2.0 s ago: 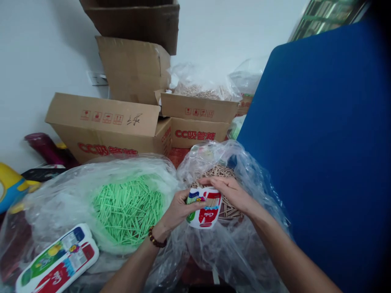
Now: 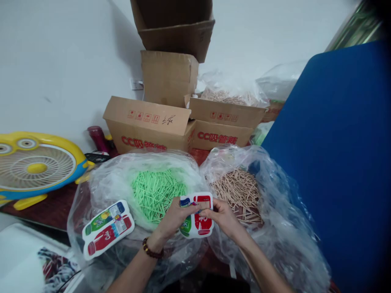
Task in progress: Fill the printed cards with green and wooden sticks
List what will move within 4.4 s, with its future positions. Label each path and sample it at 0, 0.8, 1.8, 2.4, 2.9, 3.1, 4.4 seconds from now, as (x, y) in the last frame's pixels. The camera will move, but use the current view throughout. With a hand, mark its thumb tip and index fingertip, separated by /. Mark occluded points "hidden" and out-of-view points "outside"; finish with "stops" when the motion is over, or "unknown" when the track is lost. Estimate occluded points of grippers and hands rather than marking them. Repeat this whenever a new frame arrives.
printed cola and lime pouch: (196, 215) (178, 227) (200, 225) (198, 224) stops
printed cola and lime pouch: (108, 229) (108, 229) (108, 229) (108, 229) (110, 228) (110, 227) (110, 216)
left hand: (201, 207)/(202, 205) (181, 215)/(181, 218) (188, 227)/(190, 205) (124, 212)/(126, 211) (112, 211)/(113, 206) (111, 209)/(111, 207) (99, 205)/(100, 201)
right hand: (201, 214)/(199, 206) (188, 226)/(184, 213) (211, 217)/(212, 208) (194, 222)/(193, 215) (155, 187)/(158, 189) (151, 187)/(156, 186) unknown

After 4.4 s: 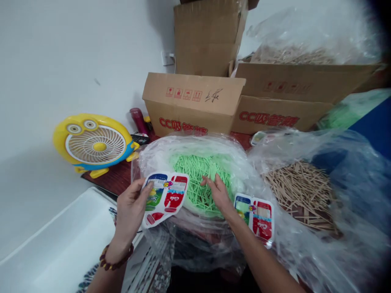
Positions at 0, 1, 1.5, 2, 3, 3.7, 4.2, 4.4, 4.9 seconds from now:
printed cola and lime pouch: (165, 198) (194, 237) (193, 236) (196, 238) (200, 245) (205, 241) (212, 239) (209, 236) (216, 239)
bunch of green sticks: hidden (213, 185) (201, 183) (206, 184) (219, 186) (210, 193) (222, 186) (213, 195) (234, 187)
left hand: (155, 187)/(154, 182) (185, 218)/(186, 217) (184, 218)/(186, 220) (187, 219)/(189, 217) (193, 220)/(191, 224) (197, 216)/(193, 223) (204, 210)/(196, 220) (203, 208)/(198, 217) (206, 211)/(200, 224)

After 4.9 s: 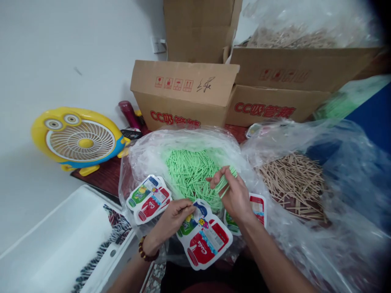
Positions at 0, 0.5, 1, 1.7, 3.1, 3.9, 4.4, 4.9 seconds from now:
printed cola and lime pouch: (204, 235) (211, 239) (211, 220) (196, 208) (217, 208) (255, 224) (277, 251) (265, 264)
bunch of green sticks: (224, 182) (218, 192) (208, 190) hidden hidden hidden hidden hidden
left hand: (195, 207)/(190, 220) (200, 207)/(194, 220) (199, 200)/(199, 205) (183, 194)/(186, 197) (212, 202)/(212, 195) (250, 223)/(244, 214) (291, 246)/(276, 220) (275, 252)/(269, 245)
right hand: (224, 171)/(219, 179) (225, 179)/(216, 189) (210, 182)/(205, 183) (200, 165)/(191, 171) (221, 193)/(220, 196) (261, 205)/(261, 208) (283, 226)/(280, 226) unknown

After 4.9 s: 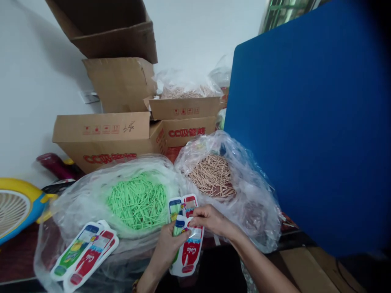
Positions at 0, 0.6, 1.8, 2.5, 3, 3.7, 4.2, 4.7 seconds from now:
printed cola and lime pouch: (187, 244) (190, 243) (182, 240) (183, 241) (185, 244) (187, 241) (191, 239) (195, 239)
bunch of wooden sticks: hidden hidden (216, 180) (221, 177) (217, 184) (221, 186) (226, 186) (208, 197)
left hand: (191, 231)/(190, 229) (192, 229)/(191, 232) (184, 229)/(183, 229) (185, 231)/(183, 229) (187, 232)/(185, 230) (190, 230)/(188, 229) (193, 228)/(194, 229) (197, 224)/(199, 223)

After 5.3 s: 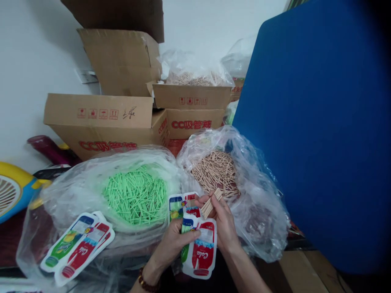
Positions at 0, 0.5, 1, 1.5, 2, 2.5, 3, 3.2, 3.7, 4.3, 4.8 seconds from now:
printed cola and lime pouch: (199, 246) (198, 236) (194, 228) (181, 222) (185, 214) (181, 216) (184, 214) (182, 218) stops
printed cola and lime pouch: (76, 247) (76, 247) (76, 247) (76, 247) (76, 247) (76, 247) (76, 247) (76, 247) (43, 254) (17, 263) outside
bunch of wooden sticks: (211, 203) (206, 207) (201, 211) hidden hidden hidden hidden hidden hidden hidden hidden
left hand: (200, 232)/(200, 232) (202, 225)/(203, 222) (196, 216)/(197, 213) (183, 211)/(182, 209) (184, 205)/(181, 200) (173, 214)/(167, 202) (176, 228)/(178, 207) (148, 227)/(147, 213) (78, 235)/(73, 229) (71, 229)/(73, 225) (65, 232)/(72, 230)

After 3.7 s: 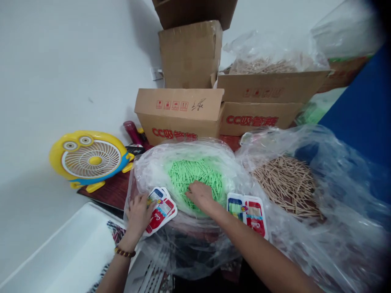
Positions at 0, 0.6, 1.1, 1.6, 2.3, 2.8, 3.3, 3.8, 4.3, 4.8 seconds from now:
printed cola and lime pouch: (156, 210) (155, 211) (165, 211) (178, 225) (199, 247) (199, 253) (197, 251) (199, 248) (204, 246) (213, 251)
bunch of green sticks: hidden hidden (201, 181) (205, 187) (214, 186) (198, 192) (193, 189) (207, 190) (210, 200) (225, 193)
left hand: (154, 201)/(150, 194) (151, 194)/(151, 192) (157, 197)/(158, 197) unknown
right hand: (190, 192)/(191, 193) (190, 189)/(188, 189) (199, 182)/(196, 185) (203, 186)/(201, 187) (211, 183)/(210, 183) (200, 195)/(197, 198) (196, 193)/(193, 196) (204, 190)/(203, 191) (204, 203)/(204, 208) (220, 191)/(218, 195)

